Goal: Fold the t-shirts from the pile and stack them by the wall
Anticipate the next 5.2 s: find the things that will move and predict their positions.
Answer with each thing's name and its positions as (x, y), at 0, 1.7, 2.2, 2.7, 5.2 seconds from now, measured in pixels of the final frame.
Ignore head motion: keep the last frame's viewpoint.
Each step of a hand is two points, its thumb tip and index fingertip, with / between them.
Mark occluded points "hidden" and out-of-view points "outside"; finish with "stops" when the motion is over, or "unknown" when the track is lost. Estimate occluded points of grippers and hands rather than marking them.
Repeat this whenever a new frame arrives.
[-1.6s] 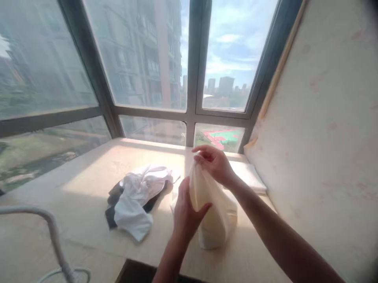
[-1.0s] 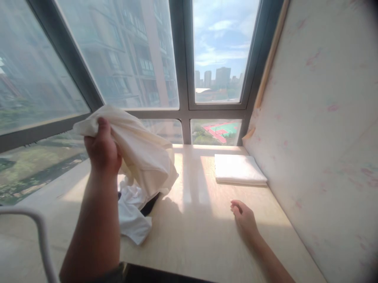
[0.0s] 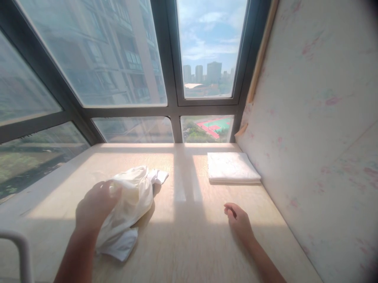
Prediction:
white t-shirt: (232, 167) (232, 167) (223, 166) (216, 165) hidden
left hand: (121, 188)/(114, 183) (189, 212)/(186, 199) (188, 212)/(186, 199) (188, 212)/(186, 199) (168, 201)/(175, 198)
right hand: (230, 211)/(224, 209) (232, 167)/(231, 169) (231, 166)/(231, 168) (229, 157)/(229, 153) (205, 120)/(203, 121)

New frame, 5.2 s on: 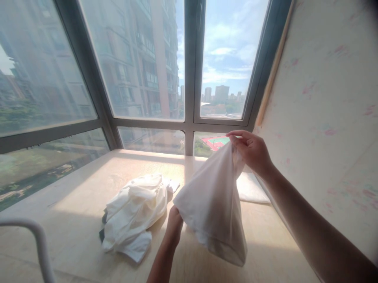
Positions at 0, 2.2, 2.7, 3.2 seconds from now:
white t-shirt: (214, 200) hidden hidden (144, 200)
right hand: (231, 137)/(227, 137) (262, 219)/(258, 221) (260, 225)/(256, 226) (258, 224)/(254, 226)

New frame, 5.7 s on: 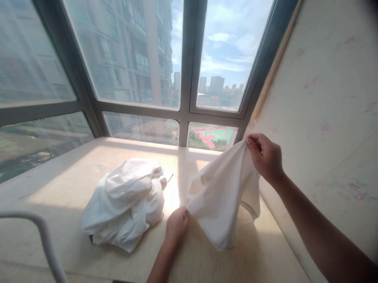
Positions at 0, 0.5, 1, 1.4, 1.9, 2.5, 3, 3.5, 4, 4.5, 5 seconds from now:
white t-shirt with small chest logo: (224, 193) (220, 209) (218, 195) (211, 219) (201, 209) (115, 131) (136, 195) (134, 193) stops
right hand: (249, 141)/(247, 141) (233, 146)/(228, 147) (254, 124)/(246, 122) (225, 175)/(221, 173) (245, 212)/(241, 210) (244, 213)/(239, 212) (244, 213)/(240, 212) (240, 211)/(235, 210) (202, 207)/(196, 210) (201, 211)/(196, 211) (201, 212)/(196, 211)

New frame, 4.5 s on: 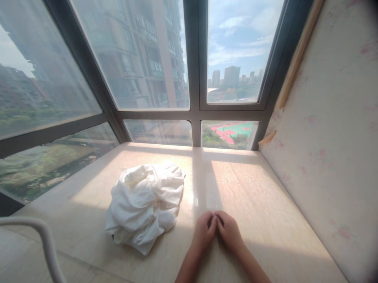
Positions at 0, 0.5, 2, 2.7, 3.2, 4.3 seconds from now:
white t-shirt with small chest logo: (146, 200) (146, 198) (231, 212) (227, 211) (240, 176) (221, 190)
left hand: (216, 217)/(218, 223) (152, 215)/(154, 209) (205, 172)/(202, 166) (191, 194)/(188, 194) (145, 134)/(148, 131) (199, 143)/(196, 140)
right hand: (218, 218)/(212, 217) (217, 218)/(212, 217) (277, 174)/(273, 180) (288, 181)/(283, 184) outside (250, 136)/(249, 132)

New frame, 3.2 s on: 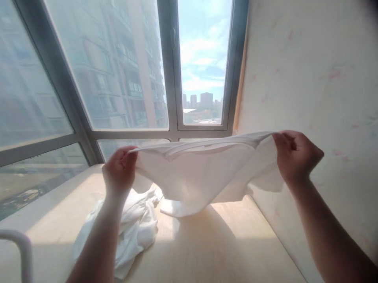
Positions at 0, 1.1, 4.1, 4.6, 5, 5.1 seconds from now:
white t-shirt with small chest logo: (198, 173) (199, 202) (204, 216) (197, 143) (204, 177) (204, 184)
left hand: (135, 153)/(136, 150) (179, 160)/(176, 157) (140, 232)/(140, 232) (135, 113)/(140, 114) (139, 194)/(138, 192) (142, 204)/(142, 201)
right hand: (276, 136)/(278, 134) (218, 151)/(218, 148) unknown

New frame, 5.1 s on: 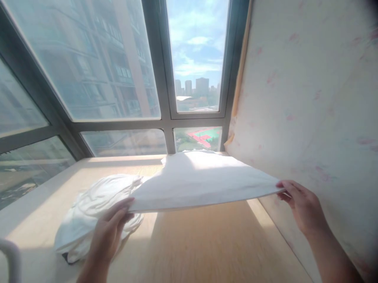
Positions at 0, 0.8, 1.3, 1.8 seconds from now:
white t-shirt with small chest logo: (201, 179) (202, 207) (203, 216) (203, 215)
left hand: (129, 206)/(131, 201) (143, 263)/(141, 250) unknown
right hand: (281, 182)/(277, 185) (277, 240)/(273, 246) (284, 255)/(284, 266) (251, 228)/(249, 224)

